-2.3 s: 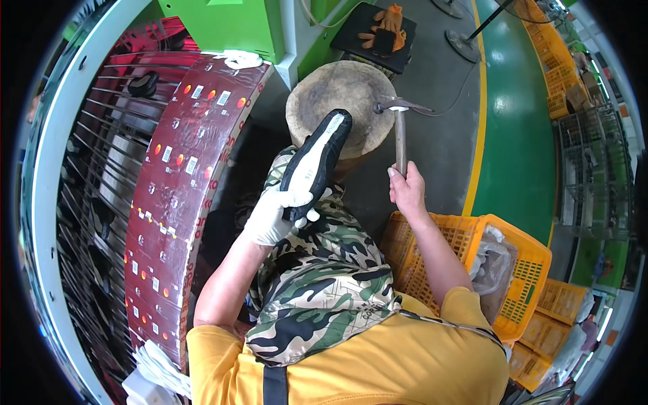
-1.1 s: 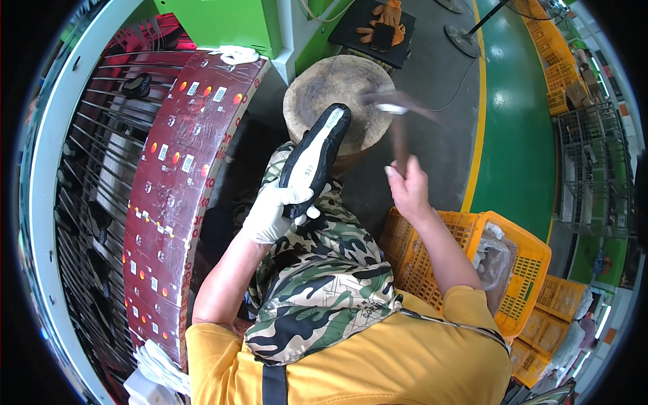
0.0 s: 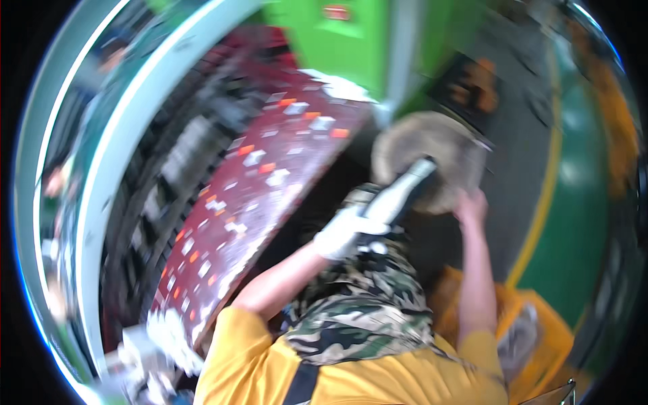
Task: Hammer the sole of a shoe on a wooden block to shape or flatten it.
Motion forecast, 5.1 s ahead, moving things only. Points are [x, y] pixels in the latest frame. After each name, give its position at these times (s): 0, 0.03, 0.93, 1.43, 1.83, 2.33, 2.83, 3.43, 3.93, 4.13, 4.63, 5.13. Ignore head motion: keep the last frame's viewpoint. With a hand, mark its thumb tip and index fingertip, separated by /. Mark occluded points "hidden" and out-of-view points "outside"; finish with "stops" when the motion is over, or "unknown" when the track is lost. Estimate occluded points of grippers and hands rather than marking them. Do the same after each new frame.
hammer with wooden handle: [476, 172] [478, 171] [461, 157] [461, 169] [466, 170] [466, 161] [465, 162] [464, 164] [466, 163] [464, 162] [466, 168] [459, 165]
black shoe with white insole: [399, 194] [395, 198] [422, 174] [412, 168] [370, 193] [172, 168] [165, 152] [158, 169] [166, 168] [167, 165] [172, 175] [172, 175]
left hand: [380, 228]/[385, 218] [385, 225]/[391, 215] [398, 199]/[390, 168] [398, 191]/[392, 174] [375, 212]/[381, 207] [190, 174]/[197, 168] [188, 147]/[203, 147] [190, 154]/[177, 154] [180, 179]/[163, 167] [197, 172]/[188, 149] [228, 100]/[239, 117] [227, 117]/[229, 113]

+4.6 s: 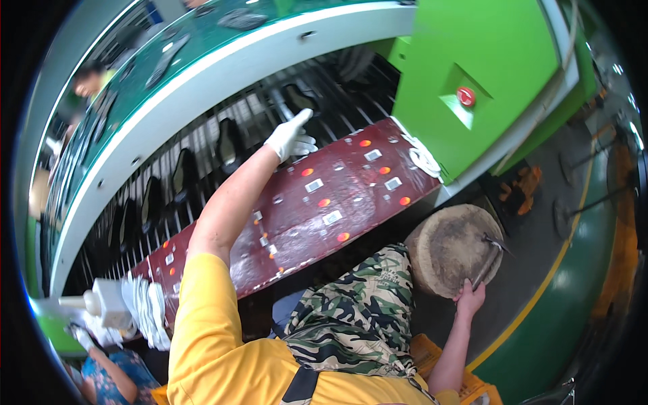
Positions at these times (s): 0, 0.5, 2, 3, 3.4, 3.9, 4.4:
hammer with wooden handle: [485, 266] [481, 263] [576, 272] [551, 260] [536, 260] [476, 290] [570, 308]
black shoe with white insole: [300, 100] [298, 112] [479, 256] [481, 251] [483, 247] [447, 282] [422, 307]
left hand: [309, 110]/[307, 129] [301, 127]/[302, 123] [489, 249]/[500, 234] [494, 246]/[501, 233] [490, 254]/[499, 223] [446, 281]/[454, 267] [429, 294]/[429, 298]
right hand: [467, 280]/[470, 280] [462, 279]/[464, 280] [544, 307]/[558, 292] [532, 295]/[551, 278] [521, 297]/[534, 280] [460, 314]/[471, 305] [547, 305]/[551, 301]

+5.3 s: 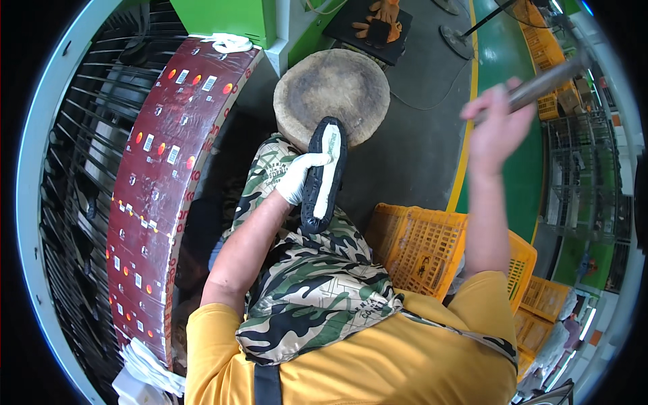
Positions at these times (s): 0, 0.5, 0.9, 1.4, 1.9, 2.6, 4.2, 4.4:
hammer with wooden handle: [537, 87] [552, 103] [508, 61] [425, 99] [381, 124] [372, 124] [362, 119] [376, 93]
black shoe with white insole: [324, 174] [326, 173] [322, 174] [326, 169] [325, 171] [306, 106] [302, 133] [301, 131]
left hand: [327, 158]/[336, 162] [328, 157]/[337, 161] [326, 157]/[334, 161] [328, 153]/[340, 157] [327, 156]/[336, 158] [316, 106]/[299, 90] [284, 155]/[285, 138] [295, 157]/[298, 142]
right hand: [499, 85]/[506, 79] [509, 91]/[509, 92] [469, 83]/[470, 83] [399, 139]/[405, 143] [377, 161]/[382, 162] [375, 165]/[386, 158] [366, 153]/[376, 147] [383, 135]/[392, 125]

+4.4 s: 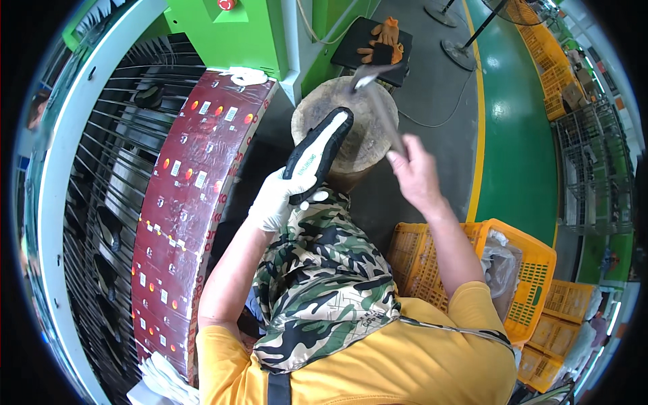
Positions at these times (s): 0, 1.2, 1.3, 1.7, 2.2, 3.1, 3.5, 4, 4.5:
hammer with wooden handle: [383, 114] [378, 118] [394, 101] [386, 124] [394, 117] [379, 112] [367, 128] [369, 142] [382, 143]
left hand: [314, 179]/[316, 165] [316, 181]/[316, 171] [315, 182]/[317, 171] [320, 178]/[322, 167] [320, 179]/[321, 167] [321, 177]/[321, 167] [319, 174]/[319, 166] [310, 166]/[313, 159] [310, 166]/[311, 159]
right hand: [392, 153]/[400, 143] [384, 154]/[395, 151] [389, 146]/[400, 145] [382, 156]/[393, 153] [389, 161]/[402, 160] [377, 149]/[386, 147] [369, 161]/[379, 160] [376, 180]/[385, 177] [373, 174]/[384, 175]

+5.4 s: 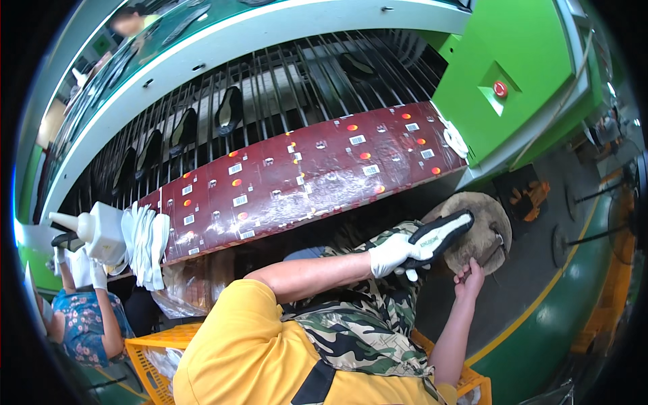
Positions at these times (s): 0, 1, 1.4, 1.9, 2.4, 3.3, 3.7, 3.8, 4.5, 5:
hammer with wooden handle: [486, 254] [486, 254] [488, 259] [485, 259] [487, 257] [482, 253] [481, 253] [480, 252] [482, 253] [515, 276]
black shoe with white insole: [435, 239] [273, 89] [285, 93] stops
black shoe with white insole: [357, 67] [357, 67] [357, 67] [349, 72] [357, 84] [458, 214] [479, 210] [481, 211] [495, 221] [497, 215]
left hand: [429, 251]/[430, 252] [273, 86]/[277, 89] [324, 92]/[331, 104] [351, 66]/[350, 66] [352, 84]/[358, 88] [454, 214]/[448, 212] [492, 204]/[486, 188] [497, 207]/[491, 189] [516, 220]/[515, 202] [520, 209]/[518, 198]
right hand: [473, 257]/[473, 260] [472, 260]/[472, 261] [472, 266]/[471, 267] [468, 267]/[467, 267] [469, 263]/[467, 265] [464, 257]/[463, 259] [464, 257]/[462, 259] [463, 257]/[462, 259] [470, 257]/[467, 259] [492, 286]/[496, 281]

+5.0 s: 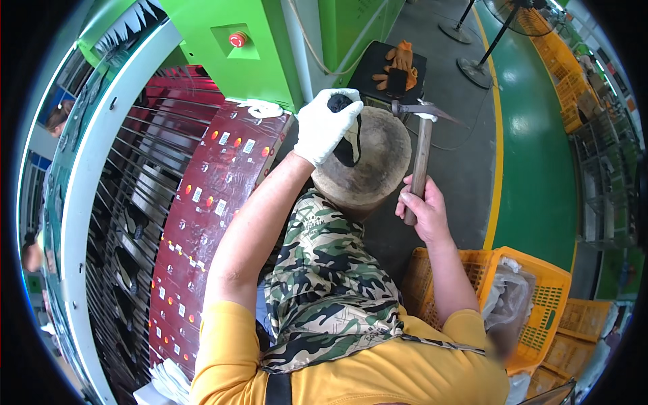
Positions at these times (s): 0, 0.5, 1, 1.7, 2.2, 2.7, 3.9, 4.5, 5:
hammer with wooden handle: [421, 157] [461, 93] [401, 98] [393, 88] [430, 64] [391, 87] [392, 87] [405, 141] [379, 220]
black shoe with white insole: [345, 130] [346, 130] [351, 132] [349, 128] [354, 127] [348, 126] [334, 126] [311, 134] [336, 221]
left hand: [356, 105]/[348, 96] [360, 110]/[358, 96] [370, 115]/[369, 102] [370, 112]/[368, 100] [373, 112]/[370, 101] [366, 112]/[365, 99] [347, 107]/[348, 96] [302, 118]/[297, 110] [318, 178]/[327, 172]
right hand: [405, 188]/[407, 179] [430, 139]/[434, 128] [420, 137]/[426, 119] [417, 127]/[430, 105] [415, 118]/[429, 103] [410, 126]/[421, 115] [395, 129]/[413, 117] [399, 172]/[406, 170] [371, 234]/[369, 231]

